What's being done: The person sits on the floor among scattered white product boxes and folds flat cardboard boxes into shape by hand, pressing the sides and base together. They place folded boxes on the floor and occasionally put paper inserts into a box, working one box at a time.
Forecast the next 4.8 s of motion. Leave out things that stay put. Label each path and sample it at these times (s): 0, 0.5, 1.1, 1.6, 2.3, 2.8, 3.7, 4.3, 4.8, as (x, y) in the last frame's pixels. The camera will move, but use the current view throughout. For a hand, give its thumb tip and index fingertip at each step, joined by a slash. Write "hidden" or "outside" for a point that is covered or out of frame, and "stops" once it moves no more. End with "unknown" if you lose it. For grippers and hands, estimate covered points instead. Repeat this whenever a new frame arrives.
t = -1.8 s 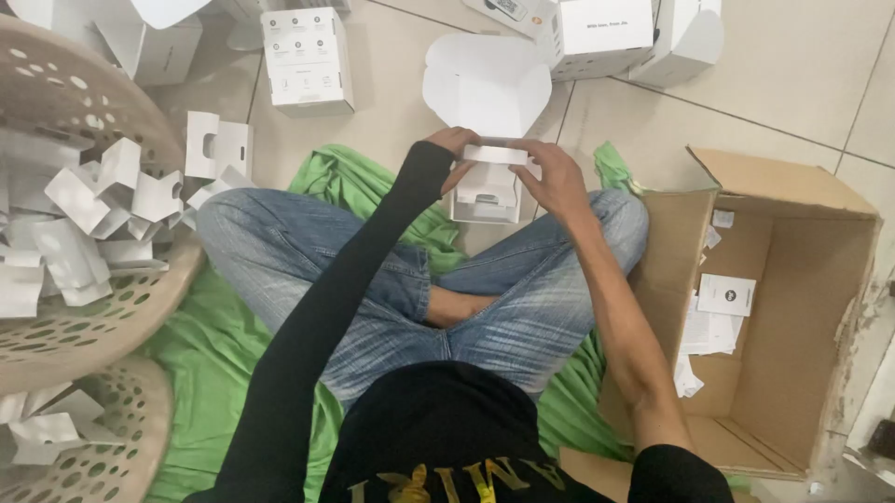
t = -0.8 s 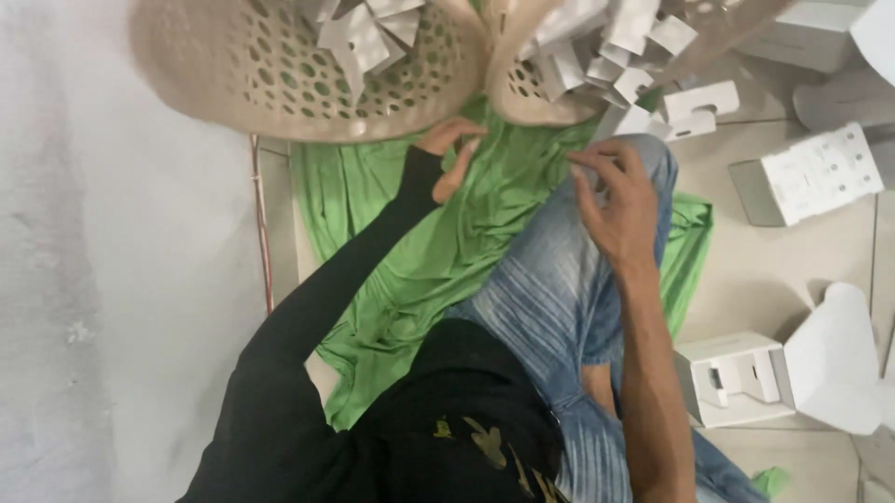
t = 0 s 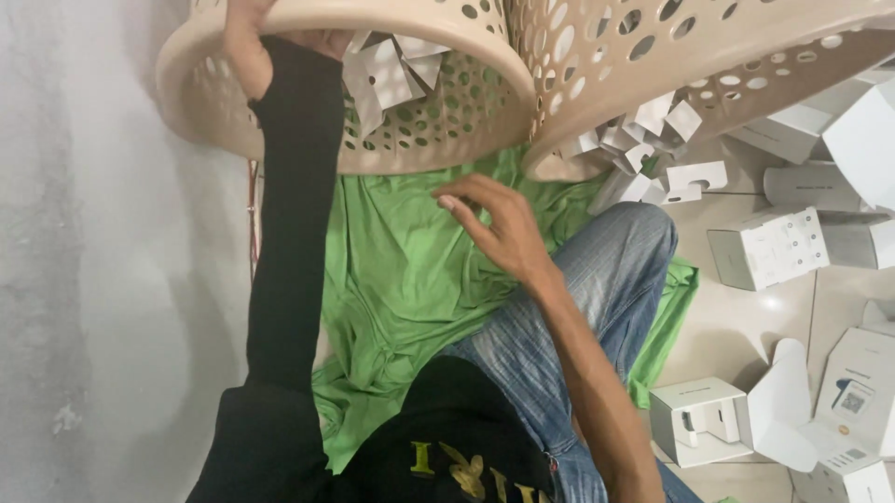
beige perforated laundry basket: (350, 70) (361, 121) (361, 170) (314, 193) (359, 27) (343, 11) hidden hidden hidden
pile of white cardboard inserts: (392, 77) (414, 198) (436, 315) (402, 287) (402, 287) (402, 287) (409, 302) (332, 272) (353, 252)
left hand: (272, 12)/outside (359, 248)/(367, 221) (403, 304)/(404, 280) (423, 238)/(433, 177) (353, 107)/(355, 32) (316, 59)/(333, 23) (519, 250)/(510, 239) (400, 240)/(409, 229) (414, 211)/(435, 196)
right hand: (449, 203)/(444, 192) (513, 164)/(470, 146) (538, 218)/(504, 191) (581, 202)/(503, 197) (588, 305)/(538, 308) (582, 298)/(547, 295) (497, 323)/(512, 281) (518, 285)/(515, 260) (500, 286)/(495, 276)

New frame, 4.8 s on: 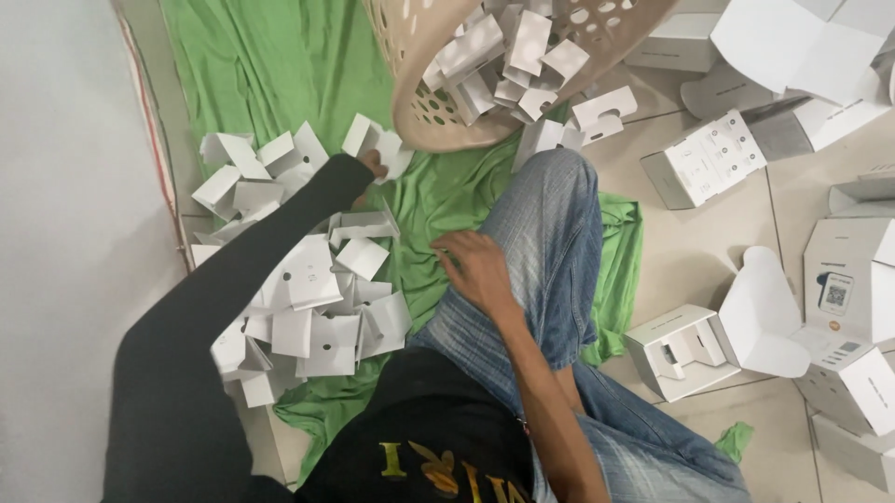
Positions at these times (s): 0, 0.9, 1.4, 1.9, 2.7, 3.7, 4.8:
white slotted cardboard insert: hidden hidden (588, 49) (610, 93) (707, 380) (701, 350) (701, 350)
white square cardboard cover insert: hidden hidden hidden hidden hidden (356, 218) (532, 244)
left hand: (360, 194)/(379, 176) (414, 191)/(423, 174) (589, 103)/(632, 61) (610, 54)/(605, 34) (733, 364)/(746, 349) (351, 238)/(360, 215) (489, 243)/(546, 156)
right hand: (444, 255)/(437, 246) (454, 259)/(447, 247) (575, 246)/(576, 235) (575, 256)/(574, 243) (766, 432)/(787, 416) (393, 228)/(384, 215) (556, 265)/(562, 244)

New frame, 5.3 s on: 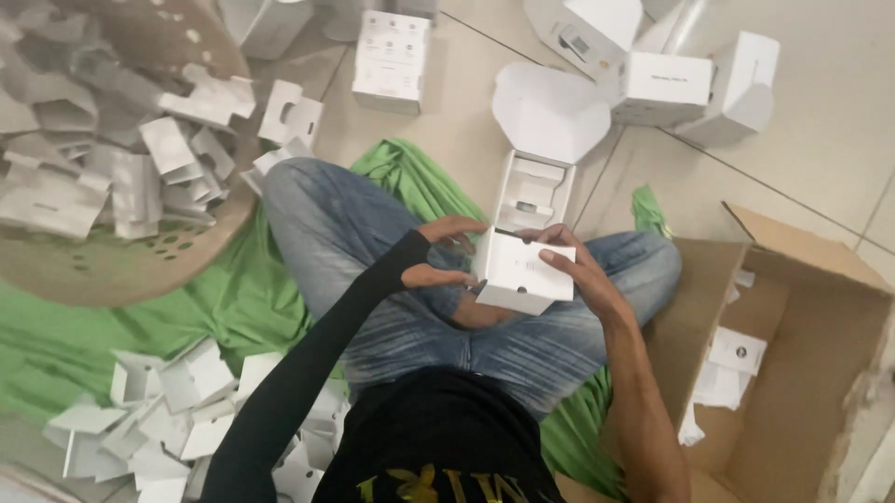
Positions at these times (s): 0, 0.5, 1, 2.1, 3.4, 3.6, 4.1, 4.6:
white product box with hinged lid: (536, 193) (536, 193) (553, 189) (518, 177) (519, 164) (524, 159) (532, 149) (537, 150)
white square cardboard cover insert: (524, 271) (574, 174) (557, 175) hidden hidden hidden hidden hidden
left hand: (468, 281)/(485, 225) (532, 187)/(552, 139) (533, 167)/(509, 118) (487, 133)/(486, 104) (505, 147)/(494, 104) (518, 165)/(499, 100) (497, 125)/(506, 125) (493, 191)/(485, 154)
right hand: (543, 252)/(545, 259) (596, 209)/(610, 155) (575, 178)/(608, 149) (571, 162)/(589, 132) (536, 160)/(556, 124) (536, 162)/(557, 123) (588, 141)/(575, 133) (615, 190)/(604, 179)

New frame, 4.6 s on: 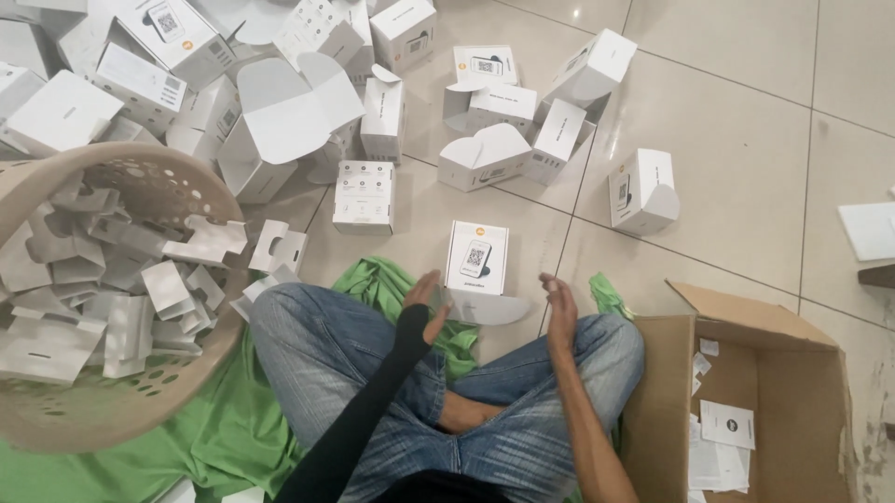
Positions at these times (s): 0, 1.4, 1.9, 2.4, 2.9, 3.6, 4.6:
white product box with hinged lid: (477, 263) (486, 260) (492, 275) (485, 269) (546, 158) hidden hidden
white product box with hinged lid: (643, 191) (643, 191) (643, 191) (643, 191) (643, 191) (643, 191) (622, 234)
left hand: (446, 303)/(433, 272) (461, 254)/(454, 227) (461, 291)/(454, 280) (460, 269)/(443, 264) (455, 255)/(470, 285) (519, 250)/(523, 256) (555, 236)/(552, 210)
right hand: (550, 286)/(541, 277) (512, 273)/(524, 245) (536, 280)/(525, 280) (524, 273)/(523, 267) (598, 163)/(579, 154) (603, 229)/(589, 227) (620, 256)/(618, 248)

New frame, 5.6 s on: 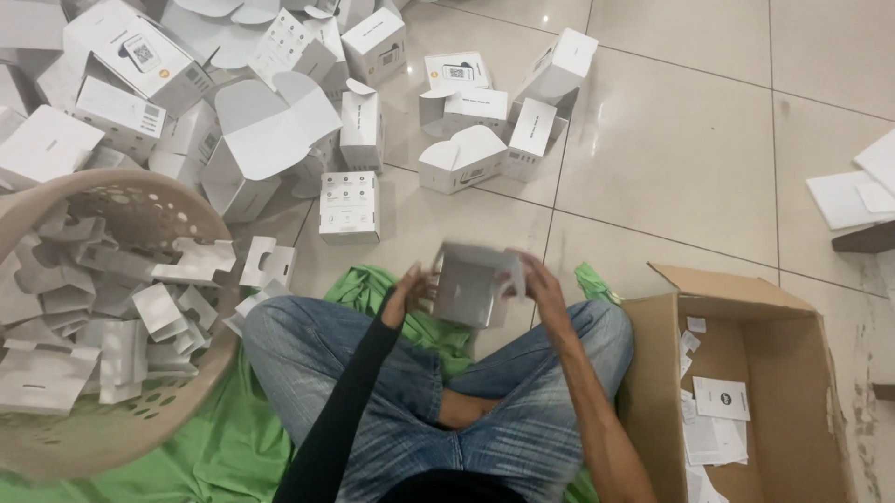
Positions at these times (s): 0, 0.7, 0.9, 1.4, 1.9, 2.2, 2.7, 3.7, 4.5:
white printed leaflet: (720, 398) (720, 398) (720, 398) (720, 398) (725, 413) (726, 405) (732, 416) (735, 413) (757, 395)
left hand: (409, 270)/(438, 270) (444, 319)/(436, 293) (458, 304)/(441, 268) (683, 365)/(718, 330) (641, 361)/(662, 360) (648, 369)/(674, 359) (653, 371)/(692, 345) (737, 350)/(740, 346) (745, 386)/(743, 384)
right hand: (527, 267)/(511, 251) (492, 314)/(500, 291) (545, 343)/(545, 319) (729, 440)/(735, 430) (710, 430)/(711, 414) (709, 420)/(759, 407) (754, 425)/(762, 419) (714, 435)/(727, 425) (762, 414)/(775, 403)

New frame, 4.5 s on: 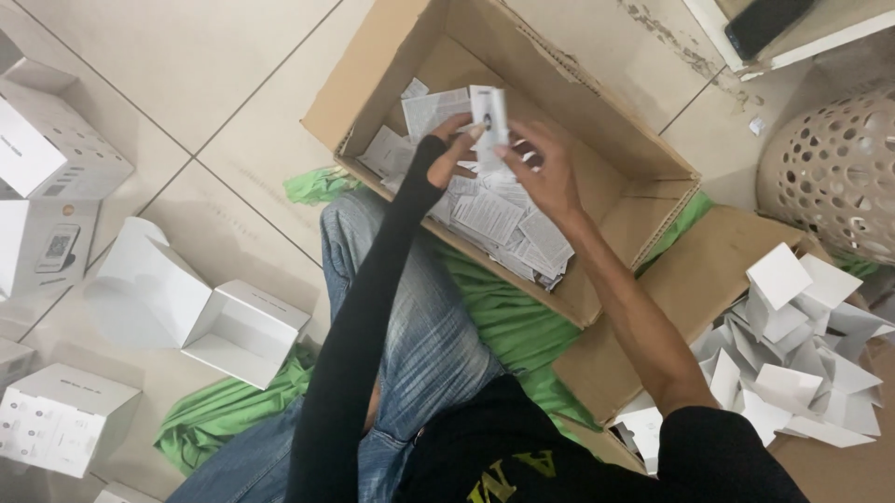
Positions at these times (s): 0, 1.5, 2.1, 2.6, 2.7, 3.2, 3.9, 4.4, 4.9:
white product box with hinged lid: (245, 333) (245, 333) (254, 333) (267, 329) stops
white printed leaflet: (489, 123) (264, 320) (268, 309) (271, 316) (271, 316) (271, 316) (271, 316) (271, 316) hidden
white notched cardboard insert: outside outside outside outside outside outside (138, 458) (298, 336) (275, 316)
left hand: (473, 131)/(477, 119) (250, 333)/(244, 318) (267, 310)/(233, 318) (168, 430)/(147, 411) outside/(75, 499) outside outside (256, 405)/(243, 383) (231, 374)/(210, 364)
right hand: (499, 151)/(501, 123) (257, 314)/(231, 284) (272, 334)/(231, 314) (154, 396)/(109, 387) (102, 452)/(50, 453) outside outside (282, 404)/(228, 359) (245, 344)/(218, 336)

